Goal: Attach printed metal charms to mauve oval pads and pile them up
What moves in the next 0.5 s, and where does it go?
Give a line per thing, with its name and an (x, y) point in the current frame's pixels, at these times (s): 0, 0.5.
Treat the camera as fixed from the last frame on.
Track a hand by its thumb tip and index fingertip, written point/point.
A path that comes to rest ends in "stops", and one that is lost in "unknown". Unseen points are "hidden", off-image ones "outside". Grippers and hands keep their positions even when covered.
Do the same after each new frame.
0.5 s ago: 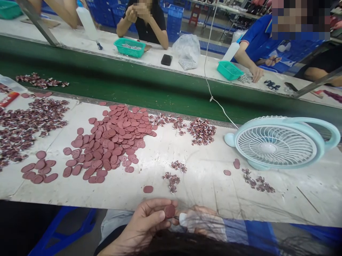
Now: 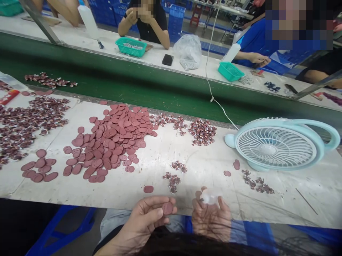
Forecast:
mauve oval pad: (167, 208) (152, 197)
small translucent glue bottle: (209, 198) (210, 189)
left hand: (165, 209)/(166, 200) (151, 196)/(153, 189)
right hand: (214, 196)/(200, 190) (173, 198)/(176, 193)

